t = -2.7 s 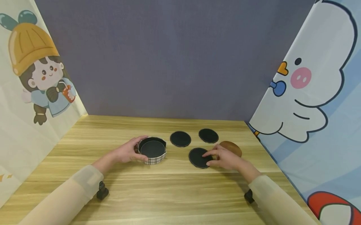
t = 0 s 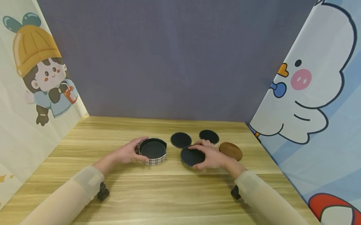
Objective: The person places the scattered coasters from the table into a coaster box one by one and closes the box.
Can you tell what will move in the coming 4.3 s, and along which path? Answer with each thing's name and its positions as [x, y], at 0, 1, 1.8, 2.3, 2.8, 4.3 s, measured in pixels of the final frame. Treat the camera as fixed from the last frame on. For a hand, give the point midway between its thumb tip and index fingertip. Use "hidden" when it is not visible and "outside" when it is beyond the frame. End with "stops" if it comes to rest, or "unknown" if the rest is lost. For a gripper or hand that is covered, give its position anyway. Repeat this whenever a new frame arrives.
round black coaster: [193, 156] [180, 149] [164, 147] [156, 147] [152, 147] [152, 147]
right hand: [192, 159] [179, 151] [162, 149] [155, 149] [151, 150] [151, 150]

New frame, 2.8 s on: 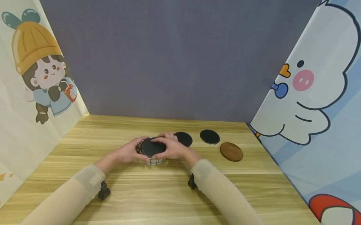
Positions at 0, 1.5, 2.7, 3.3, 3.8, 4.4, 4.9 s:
right hand: [152, 150] [152, 150] [163, 147] [184, 146] [197, 145] [187, 142] [181, 141]

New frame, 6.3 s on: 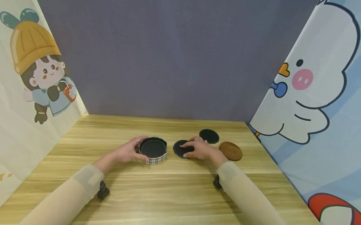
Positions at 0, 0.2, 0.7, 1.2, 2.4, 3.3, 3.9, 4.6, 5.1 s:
round black coaster: [184, 148] [185, 151] [185, 156] [185, 157] [180, 151] [160, 147] [153, 147] stops
right hand: [183, 152] [185, 155] [188, 159] [186, 160] [179, 155] [158, 151] [152, 151] [153, 152] [156, 151]

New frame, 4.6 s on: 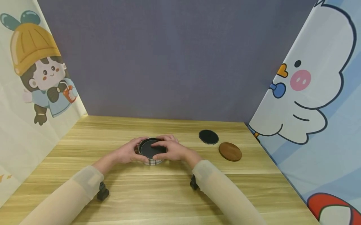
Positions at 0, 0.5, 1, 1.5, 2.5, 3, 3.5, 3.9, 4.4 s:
round black coaster: [209, 137] [209, 137] [209, 137] [209, 137] [209, 136] [208, 136] [206, 137] [202, 137] [195, 143]
right hand: [152, 153] [156, 151] [178, 149] [199, 144] [209, 138] [206, 137] [205, 138] [202, 140] [195, 146]

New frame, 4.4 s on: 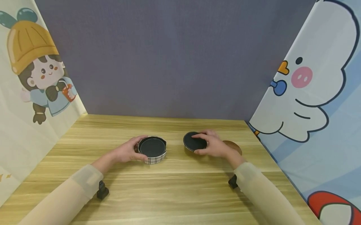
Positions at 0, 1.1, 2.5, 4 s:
round black coaster: [195, 141] [170, 145] [153, 145] [152, 146]
right hand: [195, 145] [170, 151] [152, 151] [153, 150]

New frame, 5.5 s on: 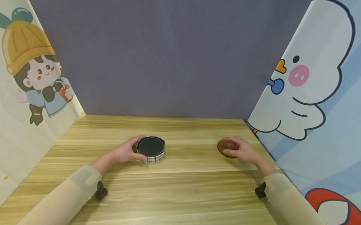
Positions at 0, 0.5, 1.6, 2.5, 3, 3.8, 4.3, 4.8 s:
round brown wooden lid: [228, 148] [229, 149] [222, 147] [195, 144] [174, 144] [153, 144] [148, 146] [149, 146]
right hand: [226, 147] [229, 148] [221, 147] [193, 145] [173, 146] [151, 146] [147, 148] [147, 148]

